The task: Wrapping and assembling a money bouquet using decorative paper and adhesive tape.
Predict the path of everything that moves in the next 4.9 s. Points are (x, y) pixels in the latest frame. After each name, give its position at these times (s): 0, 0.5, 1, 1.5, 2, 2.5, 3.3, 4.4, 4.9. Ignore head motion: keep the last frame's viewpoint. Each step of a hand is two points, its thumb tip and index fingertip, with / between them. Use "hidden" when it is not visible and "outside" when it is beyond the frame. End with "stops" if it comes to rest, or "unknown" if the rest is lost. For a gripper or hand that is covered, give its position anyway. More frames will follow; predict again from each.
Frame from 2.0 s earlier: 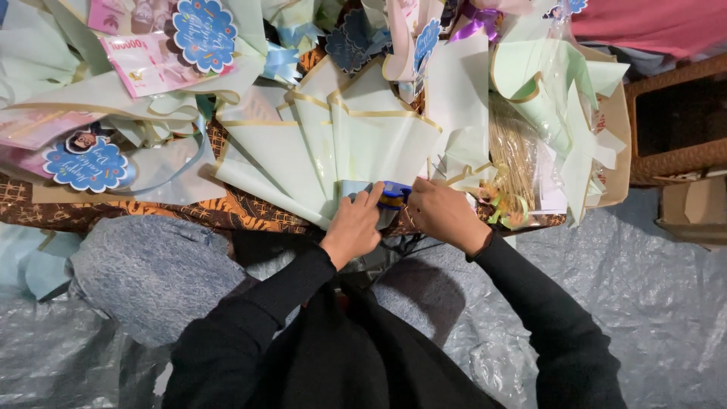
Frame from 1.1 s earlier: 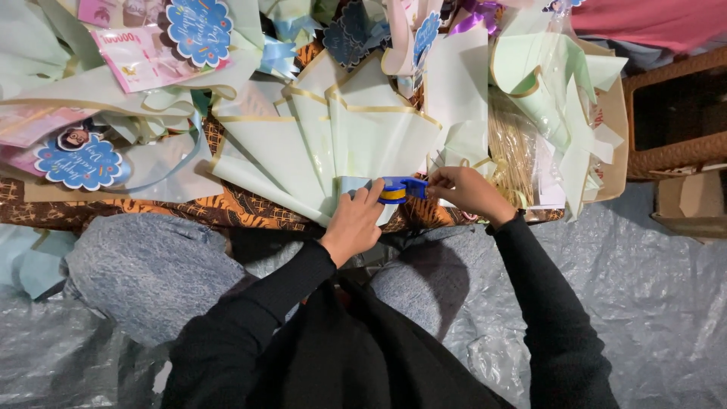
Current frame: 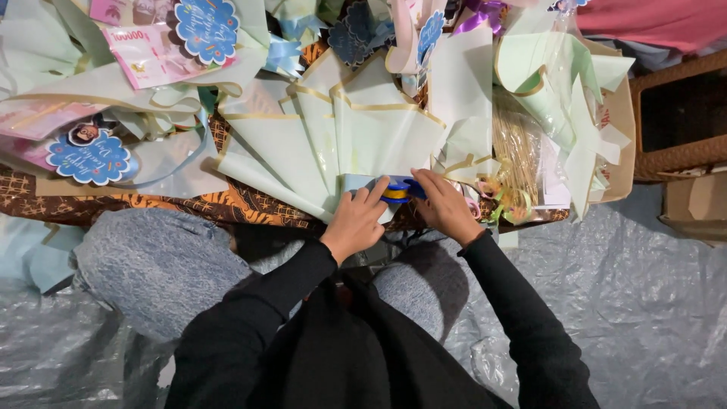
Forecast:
blue tape dispenser: (401, 191) (440, 121) (412, 115) stops
right hand: (417, 197)/(413, 168) (436, 152)/(476, 132) (375, 219)/(387, 180) (375, 215)/(391, 181) (386, 216)/(411, 190) (382, 221)/(397, 226) (374, 215)/(385, 226) (372, 216)/(377, 220) (369, 216)/(369, 233)

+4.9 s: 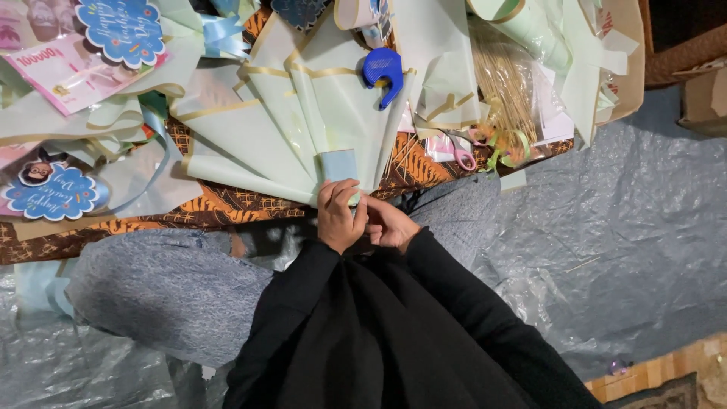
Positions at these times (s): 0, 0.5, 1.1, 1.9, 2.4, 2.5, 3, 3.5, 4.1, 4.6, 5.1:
blue tape dispenser: (383, 74) (383, 74) (383, 74) (383, 74) (383, 74) (383, 74) (374, 56) (467, 26) (433, 58) stops
left hand: (363, 196)/(357, 191) (363, 199)/(356, 194) (364, 197)/(357, 192) (367, 199)/(359, 188) (365, 196)/(361, 183) (366, 196)/(363, 182) (372, 196)/(368, 185) (377, 203)/(374, 191) (350, 214)/(344, 207) (363, 202)/(356, 170) (365, 200)/(363, 172)
right hand: (358, 193)/(361, 211) (356, 189)/(357, 213) (360, 175)/(352, 200) (373, 213)/(360, 189) (386, 179)/(380, 158) (399, 121)/(398, 101) (380, 74)/(381, 39) (464, 43)/outside (415, 165)/(415, 157) (371, 190)/(367, 192) (371, 184)/(374, 176)

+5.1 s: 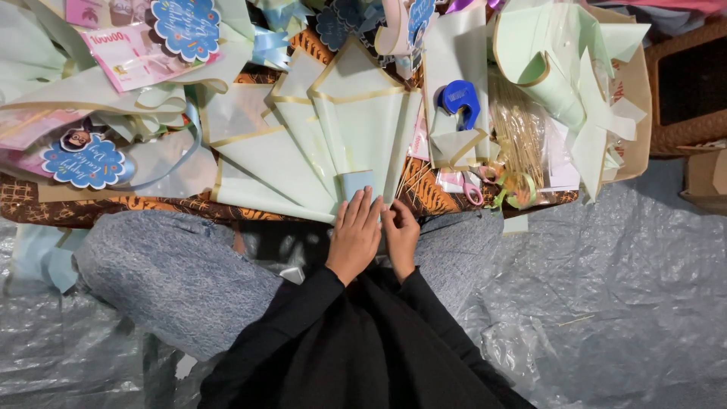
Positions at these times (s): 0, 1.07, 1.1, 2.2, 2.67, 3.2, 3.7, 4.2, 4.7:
left hand: (379, 222)/(382, 195) (388, 218)/(384, 198) (388, 218)/(384, 198) (360, 234)/(350, 238) (283, 184)/(293, 170) (380, 222)/(372, 196) (385, 212)/(379, 189) stops
right hand: (385, 207)/(388, 201) (400, 210)/(393, 207) (399, 215)/(393, 208) (396, 218)/(396, 210) (396, 220)/(401, 208) (385, 217)/(393, 204) (394, 208)/(399, 197) (393, 203)/(394, 205) (389, 230)/(390, 203)

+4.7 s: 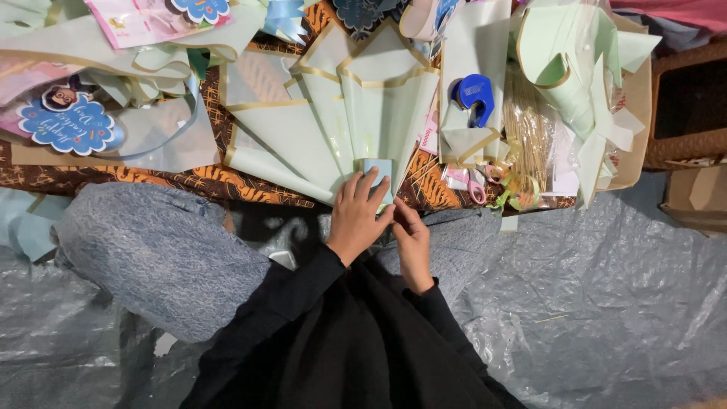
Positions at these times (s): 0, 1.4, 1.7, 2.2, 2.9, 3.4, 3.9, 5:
pleated mint wrapping paper with blue block: (336, 117) (337, 119) (339, 118) (341, 124) (350, 119) (352, 121) (356, 127) (342, 126)
left hand: (392, 204)/(387, 179) (390, 194)/(383, 183) (389, 190)/(384, 182) (340, 217)/(336, 226) (356, 196)/(332, 179) (333, 168)/(312, 159) (333, 162)/(290, 152) (352, 217)/(345, 205)
right hand: (393, 225)/(395, 198) (390, 214)/(390, 201) (379, 220)/(391, 200) (384, 214)/(398, 198) (380, 217)/(393, 202) (374, 219)/(386, 205) (379, 224)/(386, 212) (378, 225)/(385, 211)

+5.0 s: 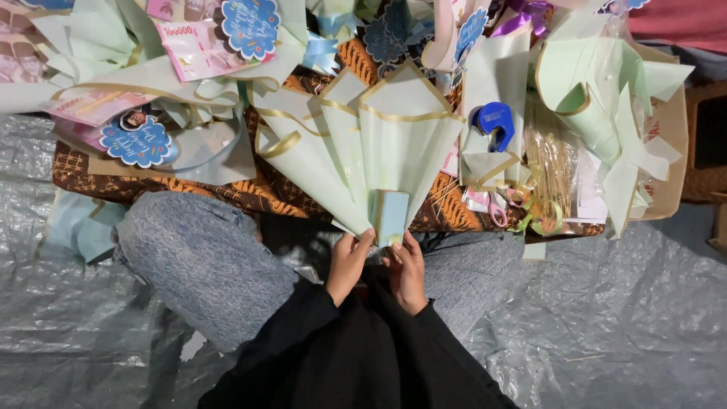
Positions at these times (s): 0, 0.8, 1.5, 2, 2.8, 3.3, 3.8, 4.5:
pleated mint wrapping paper with blue block: (365, 150) (365, 146) (364, 155) (340, 159) (346, 158) (346, 153) stops
left hand: (371, 235)/(365, 224) (362, 231)/(358, 217) (355, 215)/(327, 188) (374, 246)/(331, 233) (376, 246)/(358, 231) (374, 241)/(356, 231) (357, 233)/(353, 227) (350, 234)/(356, 233)
right hand: (396, 245)/(403, 232) (388, 246)/(398, 233) (382, 254)/(392, 240) (384, 251)/(392, 236) (398, 237)/(395, 240) (410, 234)/(397, 238) (401, 235)/(396, 240) (392, 243)/(387, 235)

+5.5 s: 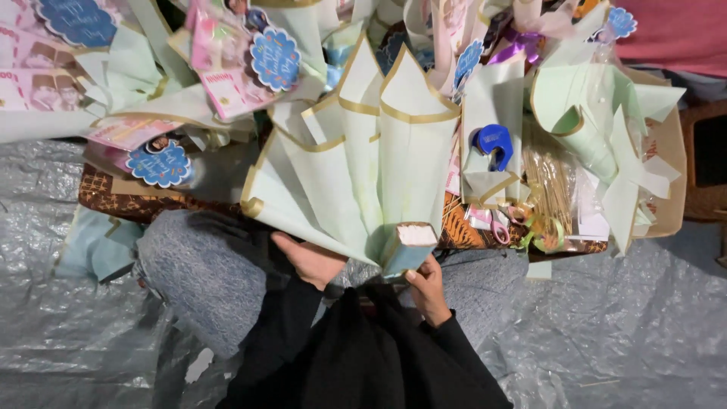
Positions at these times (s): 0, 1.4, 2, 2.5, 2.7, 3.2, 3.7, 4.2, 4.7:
pleated mint wrapping paper with blue block: (358, 165) (374, 156) (375, 156) (377, 152) (375, 153) stops
money bouquet with pink banknotes and blue tag: (239, 68) outside (318, 5) (318, 5) hidden hidden hidden hidden hidden
left hand: (269, 232)/(306, 207) outside (352, 235)/(352, 236) (360, 220)/(345, 238) (357, 218)/(340, 248) (366, 226)/(355, 220) (361, 227)/(357, 225) (364, 226)/(358, 225) (366, 231)/(354, 223)
right hand: (407, 271)/(410, 248) (398, 241)/(405, 233) (405, 247)/(412, 246) (380, 240)/(367, 226) (378, 236)/(370, 227) (380, 240)/(371, 231) (373, 238)/(365, 229) (375, 240)/(368, 232) (379, 238)/(371, 231)

